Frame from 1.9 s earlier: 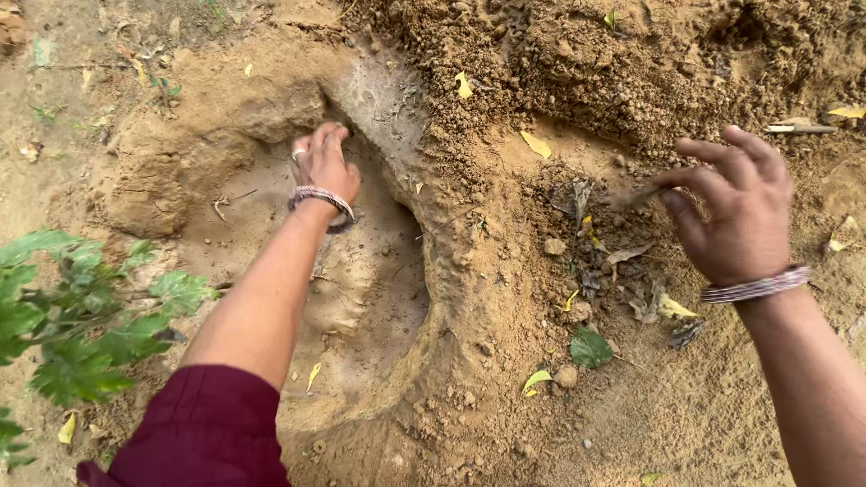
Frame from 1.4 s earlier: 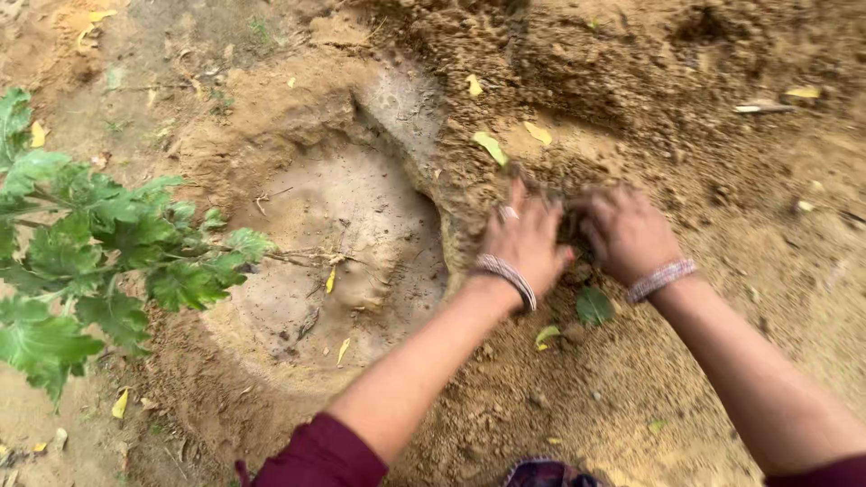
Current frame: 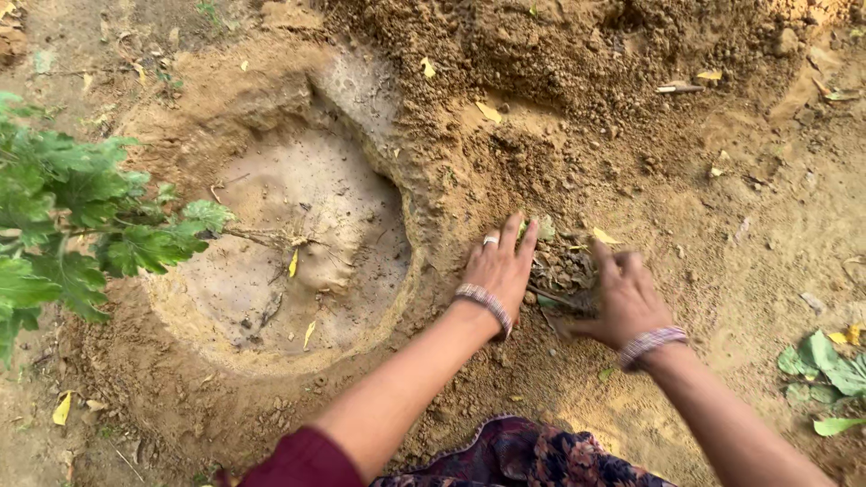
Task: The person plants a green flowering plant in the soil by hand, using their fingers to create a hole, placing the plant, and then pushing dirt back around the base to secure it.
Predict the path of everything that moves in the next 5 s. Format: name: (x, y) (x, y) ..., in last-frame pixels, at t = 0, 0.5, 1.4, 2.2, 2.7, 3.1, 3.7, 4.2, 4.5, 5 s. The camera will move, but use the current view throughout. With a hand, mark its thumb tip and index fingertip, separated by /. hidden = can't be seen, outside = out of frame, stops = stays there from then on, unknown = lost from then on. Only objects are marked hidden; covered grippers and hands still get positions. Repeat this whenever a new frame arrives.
bunch of dry leaves and twigs: (562, 271) (556, 289) (8, 357) hidden hidden hidden hidden hidden hidden hidden
small yellow leaf: (292, 264) (292, 264) (292, 264) (292, 264) (292, 264) (343, 274) hidden hidden hidden hidden
long yellow leaf: (62, 409) (62, 409) (62, 409) (62, 409) (62, 409) (62, 409) (62, 409) (62, 409) (87, 425) outside
left hand: (494, 280)/(538, 215) (529, 272)/(531, 262) (40, 357)/(35, 350) (181, 332)/(173, 307) (247, 297)/(241, 297) (323, 303)/(320, 302) (171, 327)/(180, 325) (123, 418)/(103, 401) (160, 407)/(152, 397) (40, 406)/(1, 410)
right hand: (558, 337)/(592, 235) (548, 301)/(559, 271) outside (287, 370)/(271, 345) (355, 308)/(363, 297) (352, 274)/(356, 267) (275, 304)/(289, 298) (253, 333)/(247, 323) (345, 335)/(343, 322) (339, 324)/(357, 315)

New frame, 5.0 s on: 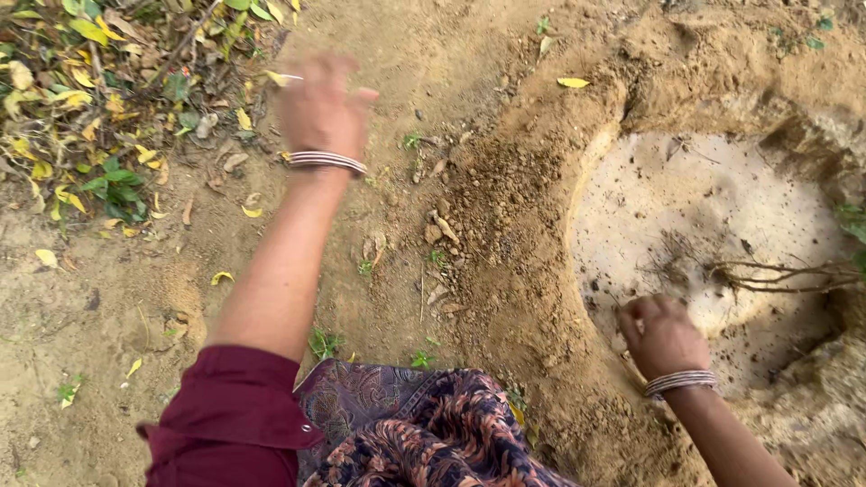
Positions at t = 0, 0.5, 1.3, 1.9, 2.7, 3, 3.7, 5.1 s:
dry tan leaf: (445, 229) (445, 229) (405, 260) (383, 276) (386, 293) (382, 294) (382, 294) hidden
tuft of green weeds: (325, 344) hidden hidden hidden hidden (324, 318) (337, 310) (336, 321)
small green weed sprig: (421, 360) (421, 360) (421, 360) (421, 360) (421, 360) (421, 360) (429, 359) (433, 302)
left hand: (371, 101)/(347, 70) (396, 129)/(393, 133) (450, 281)/(457, 239) (382, 275)/(389, 246) (385, 277)/(392, 264) (348, 295)/(342, 283) (363, 292)/(366, 281) (370, 306)/(370, 297)
right hand: (618, 308)/(631, 315) (552, 250)/(542, 213) (546, 286)/(540, 260) (450, 278)/(444, 254) (467, 312)/(451, 297) (454, 274)/(450, 255) (437, 353)/(431, 332) (447, 295)/(448, 286)

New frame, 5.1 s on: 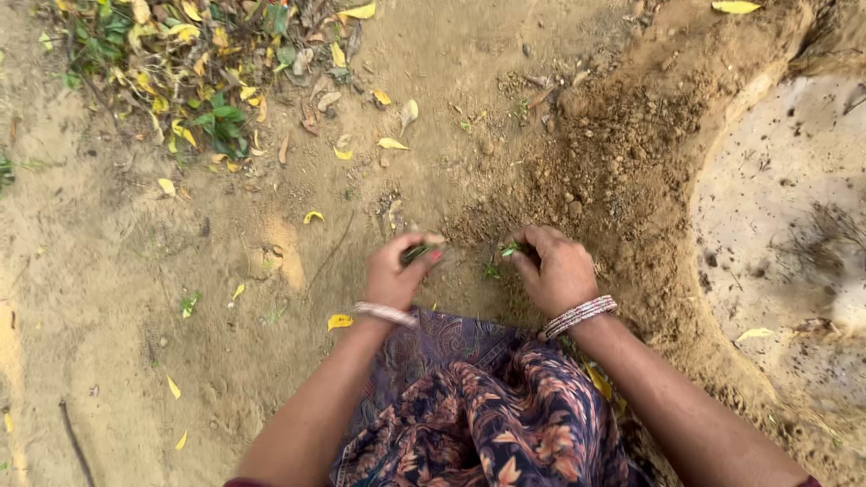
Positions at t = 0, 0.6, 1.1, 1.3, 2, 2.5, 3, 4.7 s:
tuft of green weeds: (414, 252) (461, 247) (469, 145) hidden hidden hidden hidden hidden
left hand: (434, 260)/(434, 253) (483, 255)/(480, 239) (462, 153)/(473, 152) (337, 12)/outside (513, 133)/(518, 133) (526, 144)/(534, 140) (652, 166)/(665, 163) outside
right hand: (514, 255)/(516, 246) (514, 255)/(512, 243) (563, 228)/(554, 195) (585, 221)/(580, 193) (540, 247)/(528, 222) (533, 258)/(526, 247) (668, 179)/(683, 173) (739, 213)/(741, 168)

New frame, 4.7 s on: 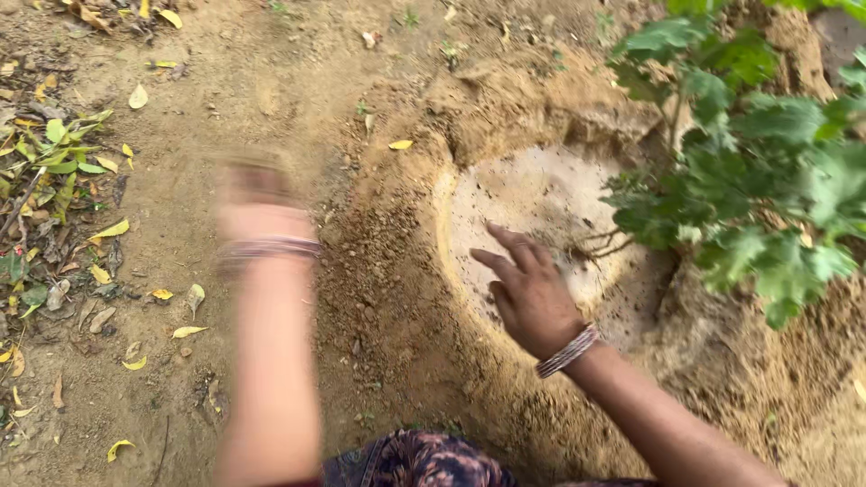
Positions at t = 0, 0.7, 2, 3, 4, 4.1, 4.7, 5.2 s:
left hand: (247, 184)/(266, 168) (562, 288)/(560, 264) (664, 382)/(673, 355) outside outside outside outside outside
right hand: (495, 285)/(477, 251) outside outside outside outside outside outside outside

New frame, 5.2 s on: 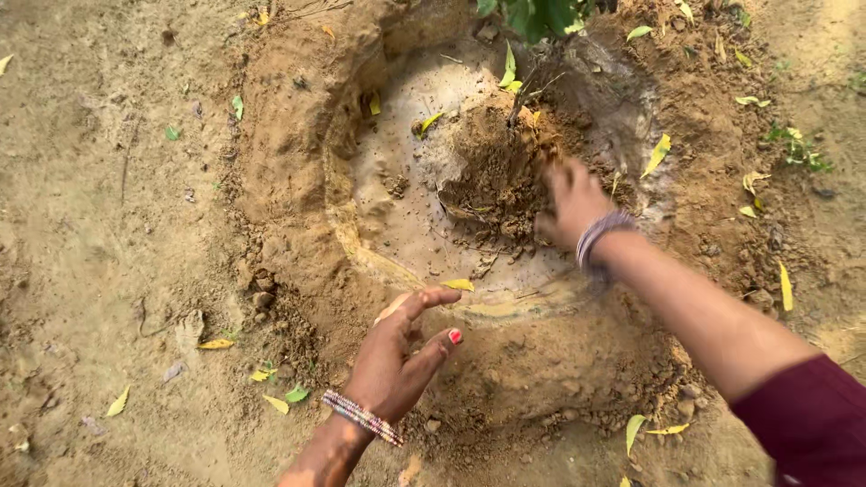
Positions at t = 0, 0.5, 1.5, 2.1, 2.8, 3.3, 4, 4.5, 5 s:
left hand: (458, 340)/(462, 296) (443, 367)/(450, 323) (382, 479)/(370, 424) outside outside outside outside outside unknown
right hand: (543, 219)/(556, 160) (519, 134)/(525, 120) (431, 129)/(478, 102) outside outside outside outside outside unknown

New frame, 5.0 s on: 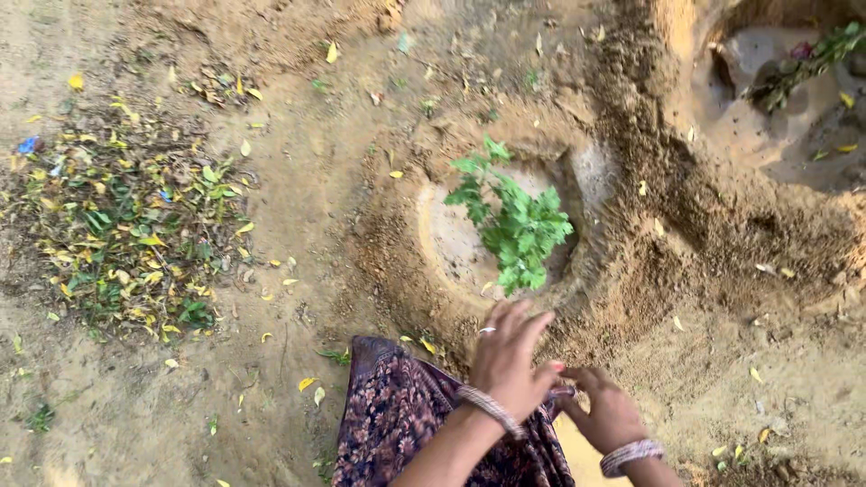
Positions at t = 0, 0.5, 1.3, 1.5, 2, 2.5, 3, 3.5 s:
left hand: (559, 367)/(545, 315) (475, 364)/(474, 316) (348, 92)/(352, 41) (332, 8)/outside outside (276, 22)/outside outside outside
right hand: (558, 397)/(565, 371) (524, 310)/(541, 276) (362, 105)/(374, 63) (345, 30)/outside (330, 19)/outside (296, 43)/(299, 5) (258, 7)/outside outside

